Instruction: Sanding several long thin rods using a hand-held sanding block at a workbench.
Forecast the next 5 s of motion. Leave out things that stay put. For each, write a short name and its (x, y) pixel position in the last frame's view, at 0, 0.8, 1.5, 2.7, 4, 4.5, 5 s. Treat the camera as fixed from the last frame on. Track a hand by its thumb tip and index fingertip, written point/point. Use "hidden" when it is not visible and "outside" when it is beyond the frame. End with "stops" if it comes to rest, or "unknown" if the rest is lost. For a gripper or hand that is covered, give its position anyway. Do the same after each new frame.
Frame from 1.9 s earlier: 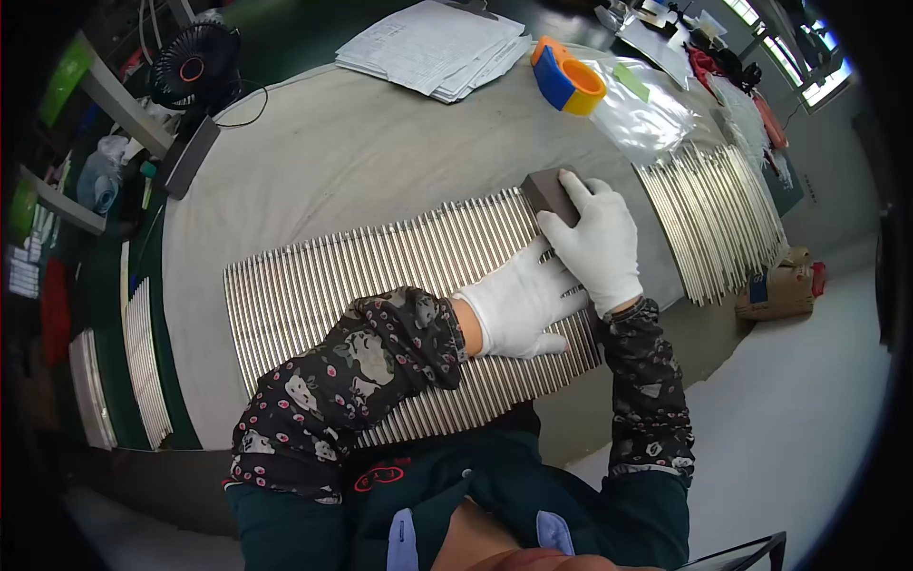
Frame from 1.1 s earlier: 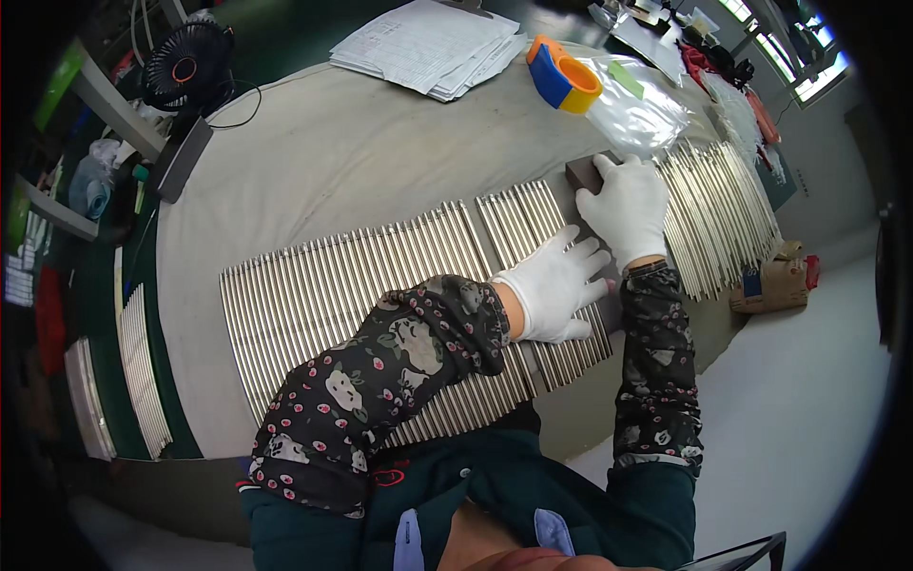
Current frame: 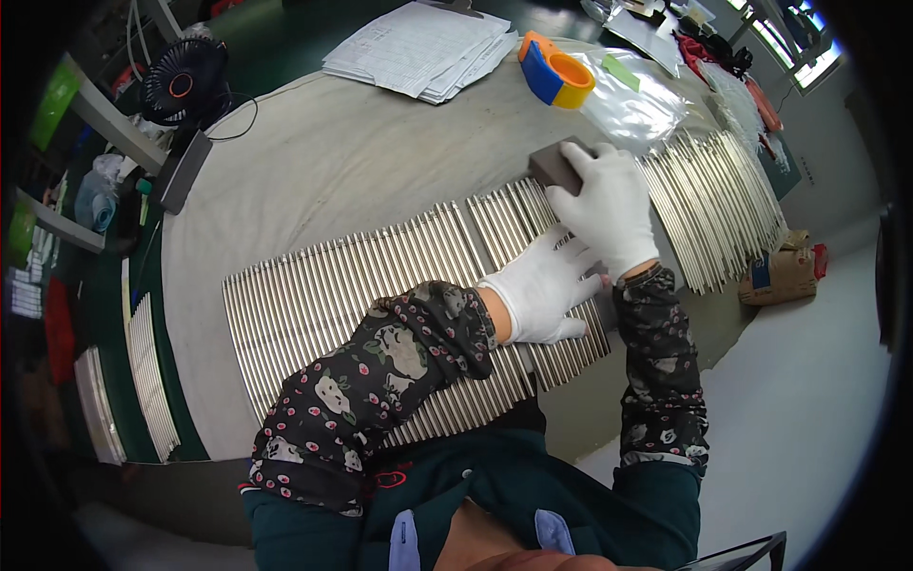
dark brown sanding block: (559, 167) (581, 180) (592, 198) (588, 196) (512, 208) (500, 210) (505, 214)
left hand: (584, 328)/(600, 274) (569, 334)/(584, 282) (570, 334)/(585, 279) (552, 339)/(575, 284) (548, 345)/(563, 292) stops
right hand: (569, 198)/(583, 160) (580, 200)/(595, 171) (585, 217)/(605, 175) (578, 214)/(599, 176) (520, 232)/(516, 191) (509, 235)/(507, 195) (515, 241)/(510, 197)

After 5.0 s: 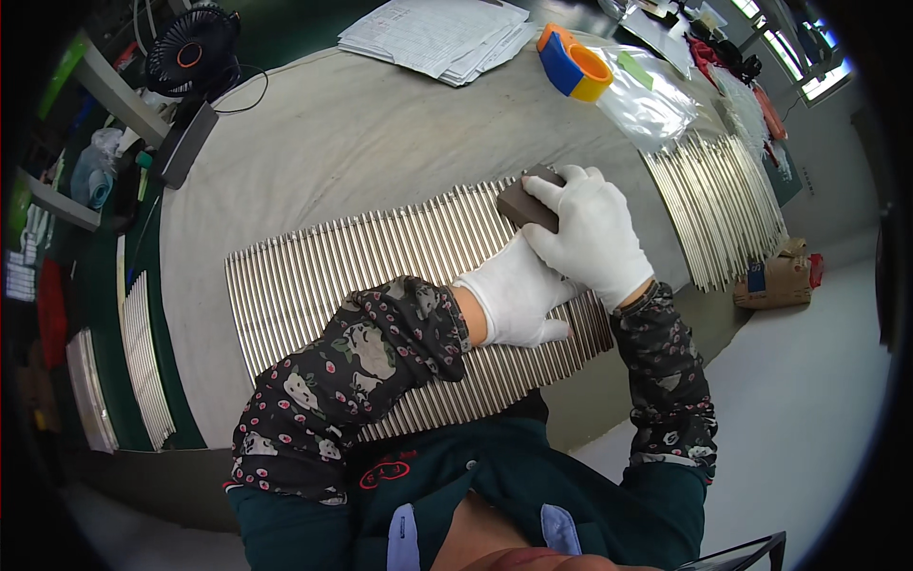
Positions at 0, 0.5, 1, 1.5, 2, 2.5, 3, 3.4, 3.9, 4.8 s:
dark brown sanding block: (528, 201) (595, 180) (513, 185) (622, 189) (613, 187) (531, 171) (400, 215) (448, 182) (490, 153) (344, 211)
left hand: (561, 337)/(578, 283) (572, 329)/(595, 275) (581, 326)/(588, 280) (580, 348)/(612, 286) (475, 380)/(509, 319) (490, 376)/(528, 315) (488, 376)/(515, 315) (493, 373)/(525, 313) (494, 372)/(523, 311) (416, 388)/(437, 321)
right hand: (537, 229)/(534, 184) (592, 196)/(604, 157) (520, 211)/(515, 166) (610, 204)/(629, 169) (607, 200)/(623, 166) (535, 198)/(541, 158) (414, 247)/(407, 197) (456, 205)/(462, 173) (497, 175)/(501, 128) (349, 239)/(344, 186)

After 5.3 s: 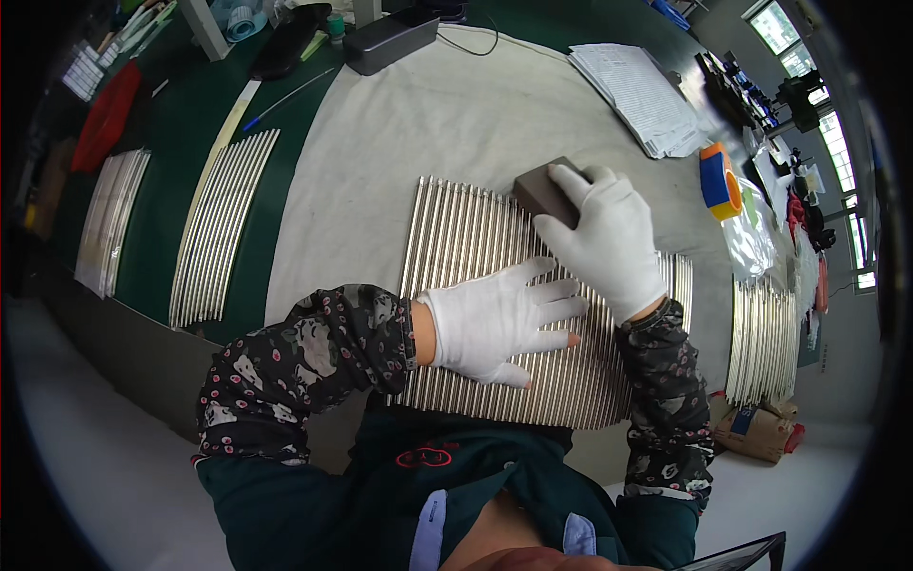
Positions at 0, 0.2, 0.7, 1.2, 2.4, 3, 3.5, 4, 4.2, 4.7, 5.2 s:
dark brown sanding block: (548, 193) (592, 195) (603, 229) (603, 232) (465, 186) (456, 186) (469, 173) (539, 191) (544, 200) (518, 193) (445, 179)
left hand: (522, 385)/(567, 338) (517, 384)/(565, 336) (460, 369)/(508, 309) (447, 365)/(492, 307) (468, 365)/(503, 307) (468, 366)/(506, 305) (467, 363)/(506, 304) (460, 361)/(501, 278) (427, 331)/(444, 235) (424, 327)/(429, 237) (421, 326)/(421, 243)
right hand: (545, 217)/(562, 182) (589, 216)/(605, 184) (598, 254)/(615, 207) (596, 257)/(615, 209) (469, 223)/(480, 163) (463, 216)/(467, 167) (473, 205)/(477, 152) (539, 218)/(549, 166) (545, 230)/(554, 177) (521, 224)/(528, 169) (451, 207)/(454, 162)

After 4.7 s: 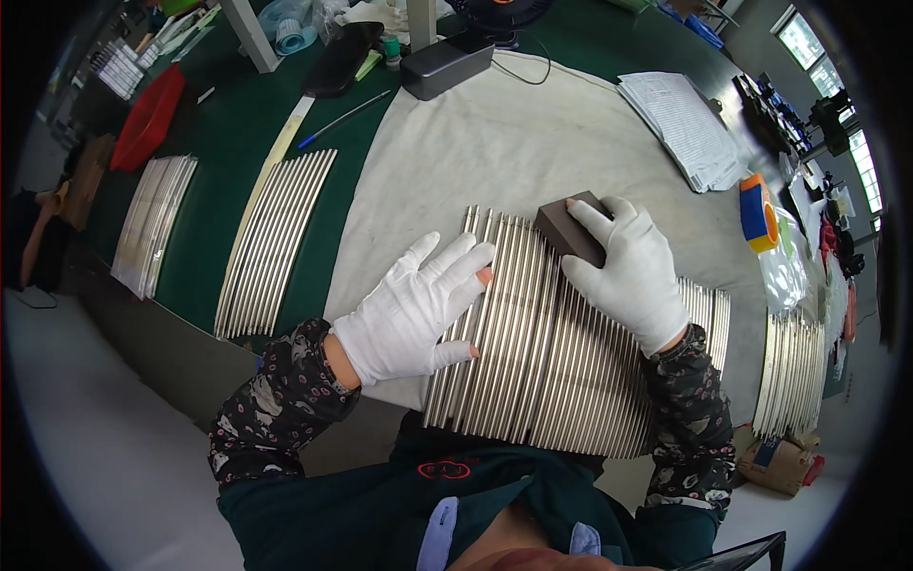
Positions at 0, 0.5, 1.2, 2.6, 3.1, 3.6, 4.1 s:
dark brown sanding block: (572, 228) (503, 212) (571, 215) (530, 204) (545, 192) (602, 221) (571, 218)
left hand: (475, 356)/(485, 268) (473, 355)/(478, 274) (474, 360)/(487, 291) (459, 347)/(471, 288) (456, 348)/(472, 285) (479, 381)/(516, 311) (471, 391)/(510, 318)
right hand: (574, 260)/(582, 204) (508, 241)/(512, 196) (572, 243)/(579, 190) (531, 233)/(533, 182) (549, 230)/(547, 174) (602, 253)/(612, 199) (574, 251)/(579, 192)

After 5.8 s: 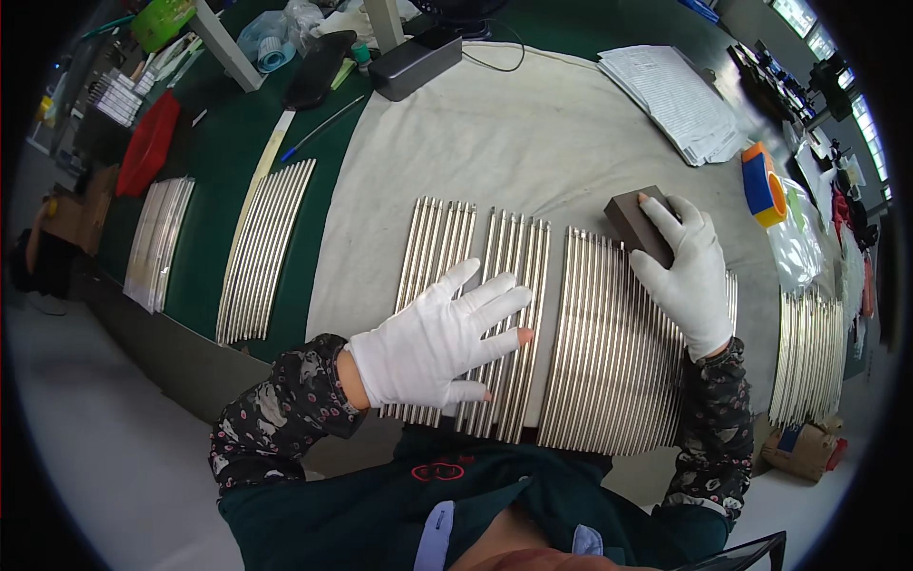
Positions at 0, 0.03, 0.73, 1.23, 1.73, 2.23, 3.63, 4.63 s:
dark brown sanding block: (641, 224) (640, 224) (538, 219) (565, 208) (578, 213) (586, 209) (553, 203) (555, 191)
left hand: (484, 399)/(530, 337) (479, 398)/(524, 335) (487, 409)/(542, 348) (493, 414)/(542, 350) (488, 411)/(529, 347) (482, 406)/(521, 347) (479, 385)/(503, 307) (480, 384)/(502, 310)
right hand: (640, 256)/(649, 198) (641, 256)/(650, 198) (545, 251)/(547, 197) (571, 238)/(582, 202) (576, 236)/(589, 201) (589, 237)/(591, 191) (567, 242)/(539, 195) (572, 226)/(547, 178)

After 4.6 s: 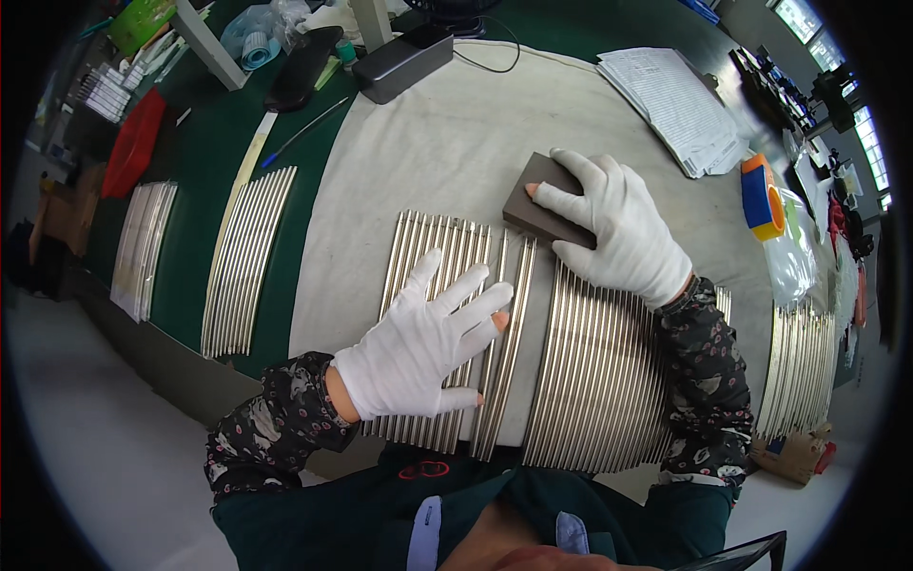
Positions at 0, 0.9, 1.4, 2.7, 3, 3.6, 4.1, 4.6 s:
dark brown sanding block: (549, 203) (539, 214) (638, 187) (636, 191) (634, 190) (749, 254) (756, 285) (754, 285)
row of long thin metal rods: (559, 354) (552, 355) (560, 356) (540, 353) (538, 353) (570, 358) (576, 360) (565, 355)
left hand: (466, 397)/(491, 324) (465, 394)/(497, 320) (495, 409)/(545, 330) (503, 457)/(545, 388) (503, 456)/(551, 385) (555, 460)/(614, 413) (568, 471)/(648, 415) (594, 455)/(643, 409)
right hand: (565, 240)/(541, 190) (560, 252)/(533, 203) (632, 217)/(649, 167) (630, 220)/(648, 167) (628, 219)/(647, 165) (742, 274)/(758, 241) (763, 302)/(764, 273) (765, 299)/(759, 272)

